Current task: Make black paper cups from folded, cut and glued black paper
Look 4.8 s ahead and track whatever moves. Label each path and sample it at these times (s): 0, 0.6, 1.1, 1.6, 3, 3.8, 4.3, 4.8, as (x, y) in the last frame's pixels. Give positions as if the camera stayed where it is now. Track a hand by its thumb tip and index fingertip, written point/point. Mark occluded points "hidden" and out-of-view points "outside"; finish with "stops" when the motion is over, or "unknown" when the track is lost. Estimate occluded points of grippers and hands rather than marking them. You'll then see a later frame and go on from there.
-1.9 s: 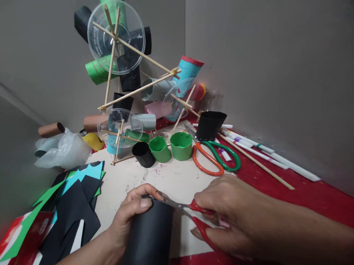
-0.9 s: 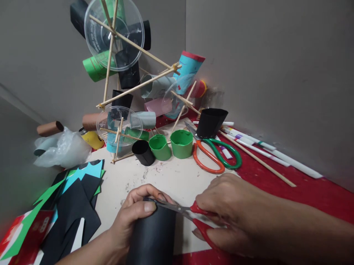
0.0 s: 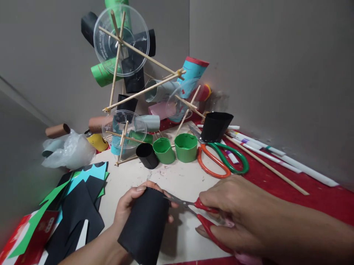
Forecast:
black paper cup: (144, 225) (158, 231) (152, 225) (148, 225) (152, 229) (160, 232) (161, 233) (158, 230)
left hand: (146, 189)/(160, 193) (155, 192)/(168, 199) (151, 186)/(166, 192) (149, 185)/(163, 192) (153, 189)/(162, 196) (160, 193)/(166, 201) (162, 195)/(171, 204) (161, 190)/(173, 201)
right hand: (213, 223)/(229, 229) (214, 220)/(229, 228) (211, 216)/(225, 227) (205, 218)/(221, 224) (207, 228)/(220, 231) (206, 228)/(221, 229) (216, 228)/(229, 233) (212, 216)/(227, 229)

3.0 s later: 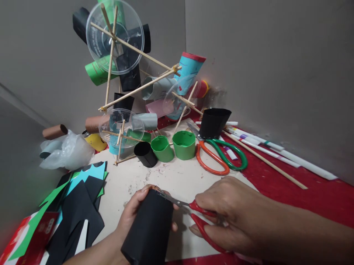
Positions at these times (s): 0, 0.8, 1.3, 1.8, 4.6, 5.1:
black paper cup: (149, 228) (157, 231) (159, 232) (156, 229) (171, 192) (157, 210)
small red-handled scissors: (194, 211) (195, 211) (196, 212) (198, 205) hidden (199, 199)
left hand: (150, 188)/(160, 195) (157, 192)/(164, 200) (159, 193)/(169, 202) (158, 189)/(170, 200) (147, 179)/(163, 178) (146, 180)/(165, 185)
right hand: (205, 225)/(218, 228) (204, 225)/(219, 226) (214, 225)/(227, 229) (209, 213)/(225, 225) unknown

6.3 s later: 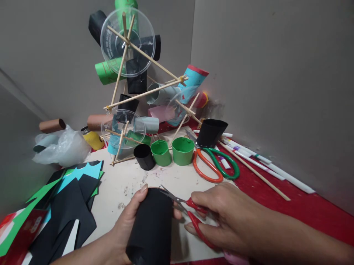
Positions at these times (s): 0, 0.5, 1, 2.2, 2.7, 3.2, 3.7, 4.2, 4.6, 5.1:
black paper cup: (151, 227) (149, 226) (148, 227) (149, 230) (153, 231) (152, 231) (155, 233) (158, 235) stops
small red-handled scissors: (191, 209) (191, 211) (191, 212) (195, 213) (194, 216) (195, 216) (197, 215) stops
left hand: (149, 186)/(170, 203) (148, 187)/(173, 206) (148, 188)/(170, 206) (149, 191)/(172, 205) (151, 192)/(168, 208) (153, 193)/(169, 208) (157, 196)/(172, 210) (160, 200)/(172, 209) (161, 200)/(175, 211) (163, 197)/(177, 210)
right hand: (191, 220)/(206, 224) (195, 222)/(211, 229) (196, 227)/(207, 229) (195, 236)/(200, 239) (205, 230)/(211, 233) (211, 230)/(222, 235) (215, 230)/(226, 240) (221, 234)/(230, 243) (218, 229)/(229, 242) (223, 231)/(233, 243)

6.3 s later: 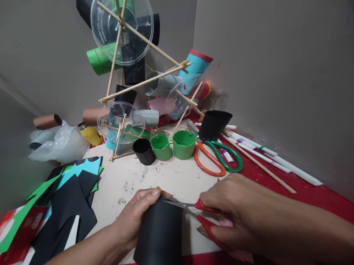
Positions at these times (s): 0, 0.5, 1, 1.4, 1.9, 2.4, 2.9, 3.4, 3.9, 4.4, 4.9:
left hand: (162, 189)/(171, 206) (162, 190)/(172, 203) (164, 192)/(175, 208) (162, 185)/(180, 200) (153, 183)/(177, 196) (154, 185)/(176, 197) (156, 185)/(177, 202) (158, 185)/(176, 202) (162, 189)/(175, 204) (163, 190)/(174, 205) (163, 187)/(178, 203)
right hand: (221, 225)/(229, 234) (222, 227)/(233, 240) (223, 225)/(234, 239) (219, 222)/(231, 231) (214, 215)/(223, 224) (212, 215)/(223, 226) (212, 219)/(224, 222) (214, 217)/(225, 219) (220, 222)/(231, 229) (219, 218)/(232, 224) (220, 218)/(232, 225)

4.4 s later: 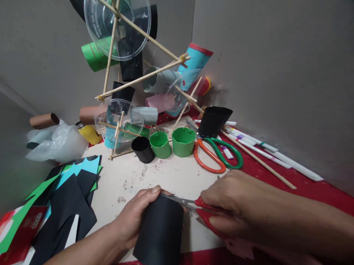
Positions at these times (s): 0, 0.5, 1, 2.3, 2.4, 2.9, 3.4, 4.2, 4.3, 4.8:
black paper cup: (160, 230) (161, 229) (159, 228) (158, 228) (157, 229) (157, 227) (147, 221) (151, 227) (147, 219) (153, 207)
small red-handled scissors: (200, 208) (201, 209) (200, 206) (200, 206) (201, 206) (200, 202) (199, 195) (201, 206) (202, 203) (202, 186)
left hand: (162, 188)/(174, 203) (163, 185)/(178, 202) (161, 185)/(178, 201) (162, 187)/(179, 209) (162, 187)/(181, 212) (159, 185)/(180, 209) (148, 177)/(175, 206) (158, 185)/(173, 195) (151, 175)/(166, 187) (148, 175)/(167, 184)
right hand: (219, 215)/(232, 221) (220, 216)/(232, 222) (217, 213)/(231, 218) (218, 215)/(229, 219) (218, 214)/(231, 217) (214, 208)/(230, 215) (204, 202)/(229, 209) (217, 210)/(225, 216) (219, 210)/(229, 215) (209, 195)/(231, 201)

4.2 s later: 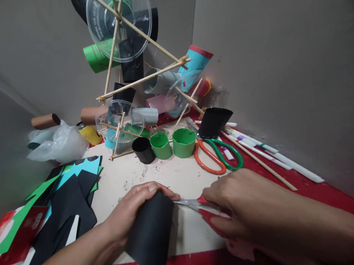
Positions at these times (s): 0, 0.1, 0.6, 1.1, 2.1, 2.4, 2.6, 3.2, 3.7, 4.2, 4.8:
black paper cup: (151, 227) (148, 219) (154, 208) (157, 223) (162, 225) (162, 226) (161, 227) (159, 229) (159, 229) stops
small red-handled scissors: (202, 207) (203, 204) (203, 187) (201, 195) (200, 204) (201, 205) (201, 206) (203, 210) (204, 209) (204, 211) (204, 205)
left hand: (159, 185)/(174, 196) (152, 176)/(166, 188) (149, 176)/(167, 185) (155, 187)/(176, 196) (161, 190)/(177, 200) (162, 192)/(178, 201) (161, 193)/(176, 202) (160, 197)/(175, 205) (161, 198)/(178, 205) (166, 199)/(180, 207) (165, 198)/(185, 206)
right hand: (217, 212)/(226, 217) (219, 212)/(229, 217) (210, 196)/(231, 202) (206, 208)/(229, 211) (206, 214)/(227, 218) (205, 214)/(228, 219) (210, 218)/(232, 223) (217, 220)/(234, 232) (224, 217)/(240, 234) (221, 219)/(233, 236) (221, 214)/(236, 224)

